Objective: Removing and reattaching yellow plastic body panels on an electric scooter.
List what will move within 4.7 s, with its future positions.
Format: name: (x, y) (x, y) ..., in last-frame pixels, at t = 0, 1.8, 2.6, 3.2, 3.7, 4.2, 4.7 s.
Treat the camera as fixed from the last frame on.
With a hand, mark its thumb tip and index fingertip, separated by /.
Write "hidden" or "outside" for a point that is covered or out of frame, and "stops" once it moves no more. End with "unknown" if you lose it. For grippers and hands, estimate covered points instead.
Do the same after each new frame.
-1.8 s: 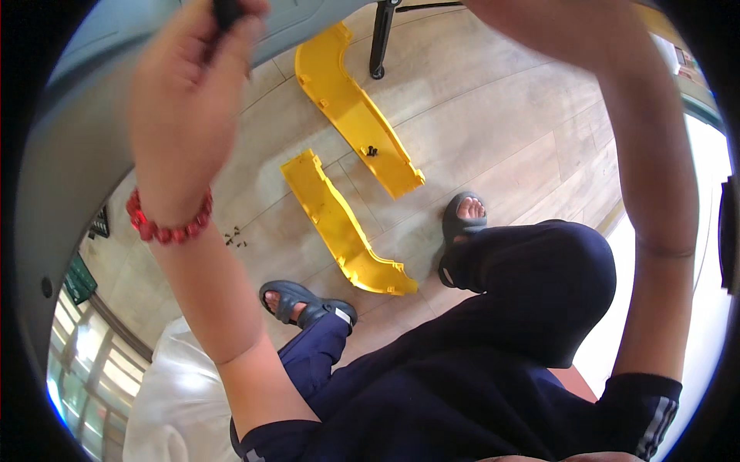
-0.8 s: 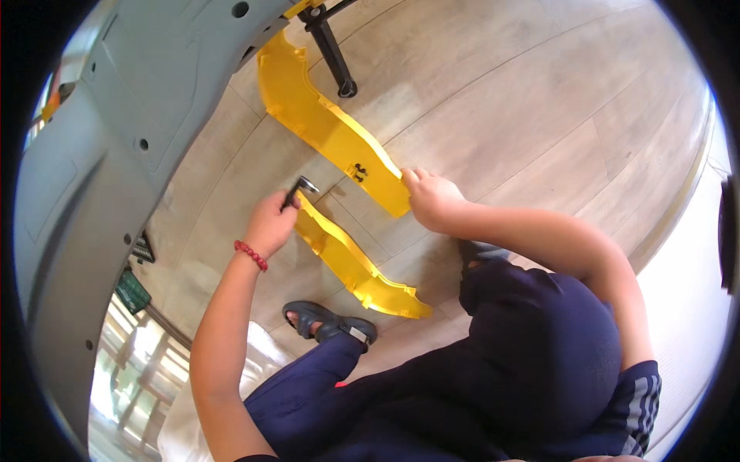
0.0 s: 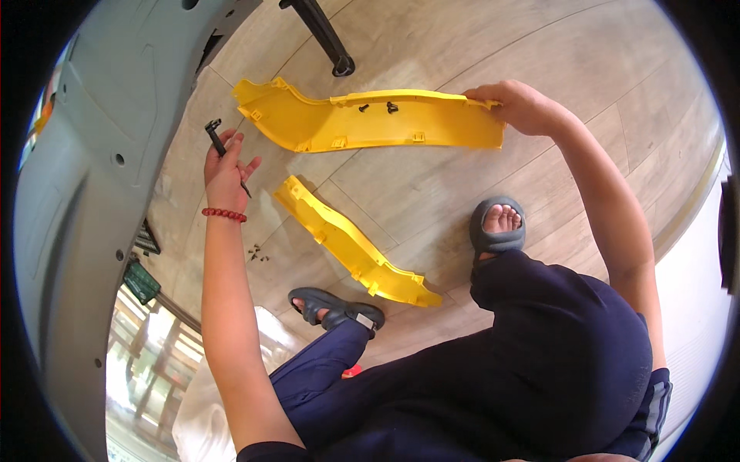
large yellow plastic body panel: (364, 125) (386, 120) (502, 72) stops
black L-shaped screwdriver: (222, 150) (275, 149) (304, 291) (300, 289) (285, 288) (285, 295) (284, 300)
small black screw: hidden (411, 102) (326, 53) (245, 46) (232, 36) stops
small black screw: (363, 107) hidden hidden (468, 82) (468, 82) (468, 82) hidden
left hand: (236, 141)/(233, 131) (299, 145)/(288, 139) (328, 290)/(325, 272) (323, 285)/(322, 272) (309, 286)/(308, 273) (308, 292)/(308, 280) (309, 299)/(308, 284)
right hand: (486, 107)/(466, 96) (429, 125)/(420, 122) (339, 57)/(332, 59) (259, 41)/(260, 47) (247, 28)/(242, 48) (247, 23)/(232, 49) (251, 15)/(230, 44)

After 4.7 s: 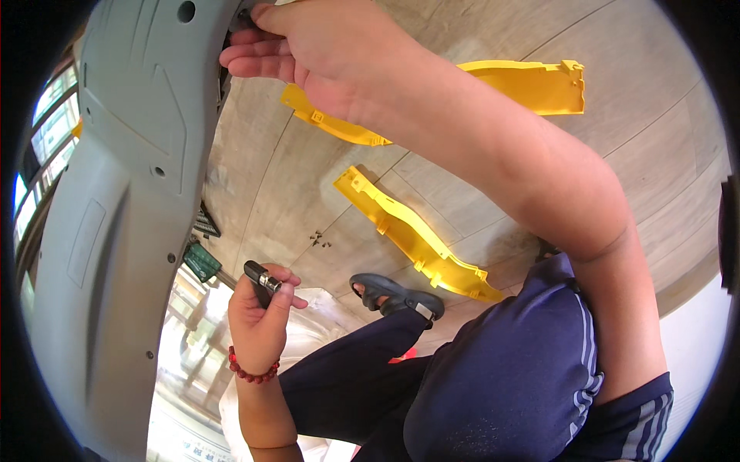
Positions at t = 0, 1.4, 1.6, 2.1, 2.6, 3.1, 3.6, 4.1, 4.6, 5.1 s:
right hand: outside/(239, 22) outside/(233, 34) outside/(239, 31) outside/(233, 35) outside/(237, 31) (253, 4)/(232, 41) outside/(240, 34) (255, 1)/(236, 37) (247, 6)/(236, 41) (245, 15)/(231, 51)

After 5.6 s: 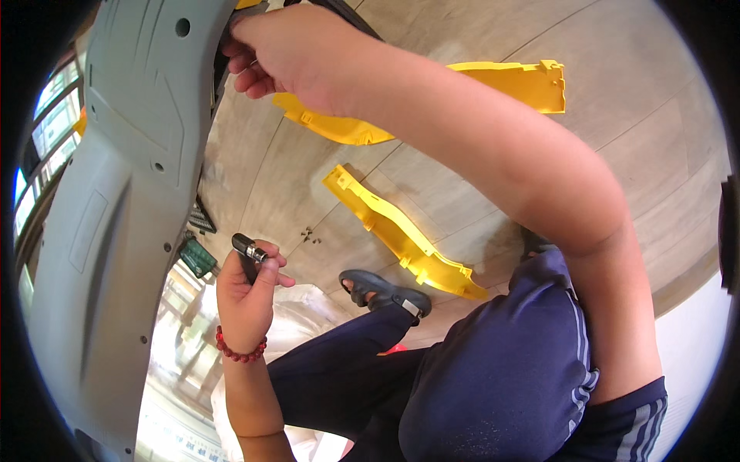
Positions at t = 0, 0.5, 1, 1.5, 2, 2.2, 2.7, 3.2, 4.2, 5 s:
large yellow plastic body panel: (462, 70) (462, 70) (462, 70) (418, 102) (387, 104) (384, 103) (382, 105) (397, 92) stops
black L-shaped screwdriver: (247, 263) (254, 259) (312, 182) (314, 138) (322, 141) (332, 142) (337, 148) (277, 205) (296, 224) (405, 134)
small black screw: hidden hidden (439, 86) (436, 84) (393, 91) (391, 93) hidden hidden hidden (558, 12)
small black screw: hidden hidden (448, 92) (445, 90) (416, 93) hidden hidden hidden hidden (562, 52)
left hand: (272, 262)/(275, 250) (279, 257)/(282, 244) (326, 186)/(329, 178) (324, 140)/(326, 129) (335, 146)/(334, 136) (342, 148)/(340, 139) (346, 158)/(346, 148) (283, 215)/(288, 204) (303, 232)/(308, 225) (366, 150)/(380, 128)
right hand: (237, 29)/(230, 58) (235, 35)/(230, 65) (476, 46)/(472, 33) (551, 73)/(548, 57) (464, 98)/(455, 84) (429, 112)/(414, 96) (408, 109)/(382, 87) (416, 106)/(410, 98) (569, 45)/(564, 36) (399, 151)/(403, 138)

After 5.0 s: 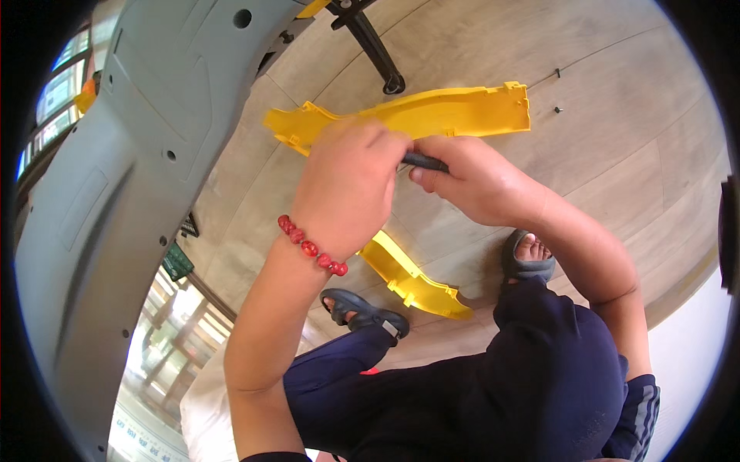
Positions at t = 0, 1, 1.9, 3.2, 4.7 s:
black L-shaped screwdriver: (421, 161) (358, 96) (343, 110) (347, 112) (318, 122)
left hand: (384, 170)/(400, 152) (307, 68)/(323, 56) (306, 65)/(317, 58) (305, 57)/(310, 61) (294, 52)/(294, 67)
right hand: (414, 175)/(416, 165) (376, 138)/(398, 135) (357, 142)/(364, 155) (369, 122)/(360, 156) (345, 147)/(341, 157)

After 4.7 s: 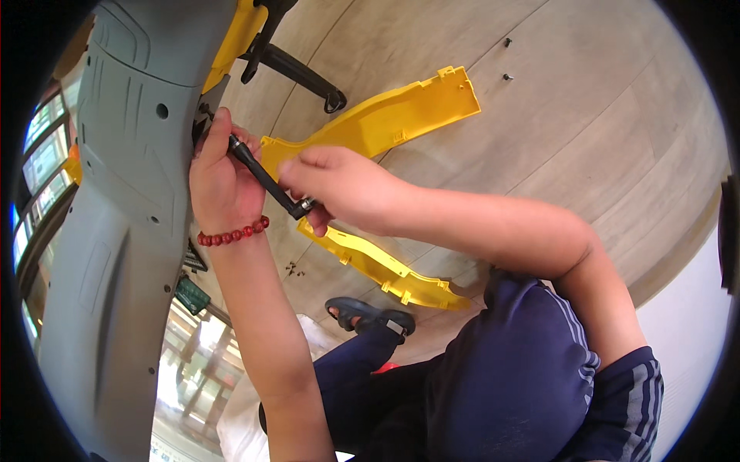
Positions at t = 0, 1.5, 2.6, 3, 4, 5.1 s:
black L-shaped screwdriver: (257, 170) (278, 125) (374, 94) (375, 93) (382, 94) (401, 105)
left hand: (221, 113)/(226, 126) (199, 108)/(211, 100) (196, 117)/(207, 105) (198, 115)/(210, 103) (208, 113)/(213, 108) (196, 114)/(203, 109)
right hand: (282, 188)/(286, 194) (303, 145)/(323, 138) (389, 123)/(416, 130) (389, 123)/(416, 129) (396, 122)/(423, 130) (417, 132)/(439, 140)

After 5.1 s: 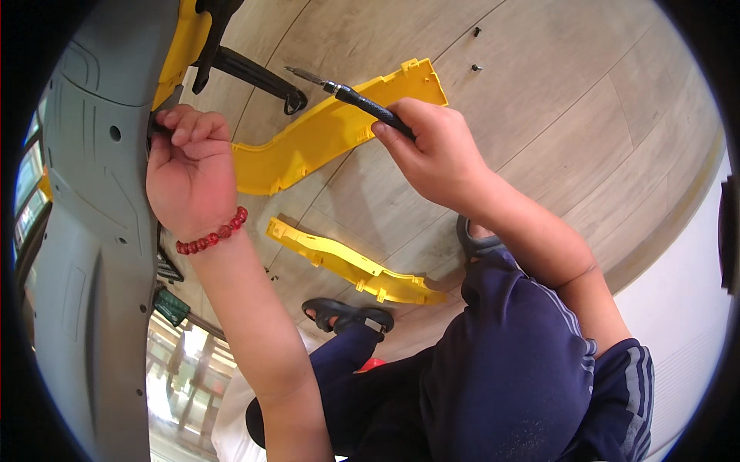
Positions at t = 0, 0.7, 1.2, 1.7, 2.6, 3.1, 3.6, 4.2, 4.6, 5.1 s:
large yellow plastic body panel: (330, 129) (330, 129) (330, 129) (330, 129) (330, 129) (330, 129) (330, 129) (330, 129) (330, 133) (308, 163)
black L-shaped screwdriver: (362, 103) (360, 103) (362, 101) (362, 102) (371, 95) (389, 78) (531, 20) (523, 19) (527, 24) (527, 24)
small black screw: (157, 126) (159, 128) (159, 129) (166, 128) (165, 127) (321, 72) (449, 66) (445, 60) (443, 56) hidden
left hand: (157, 126)/(162, 121) (159, 127)/(162, 121) (162, 126)/(160, 118) (165, 130)/(162, 123) (162, 121)/(163, 118) (213, 123)/(213, 135) (446, 71)/(445, 62) (438, 49)/(441, 42) (232, 180)/(222, 169) (239, 199)/(219, 183)
right hand: (379, 130)/(403, 137) (378, 130)/(401, 137) (380, 128)/(401, 133) (380, 128)/(403, 135) (385, 122)/(406, 129) (405, 102)/(422, 108) (531, 35)/(536, 39) (524, 46)/(530, 31) (447, 72)/(439, 41) (425, 73)/(414, 66)

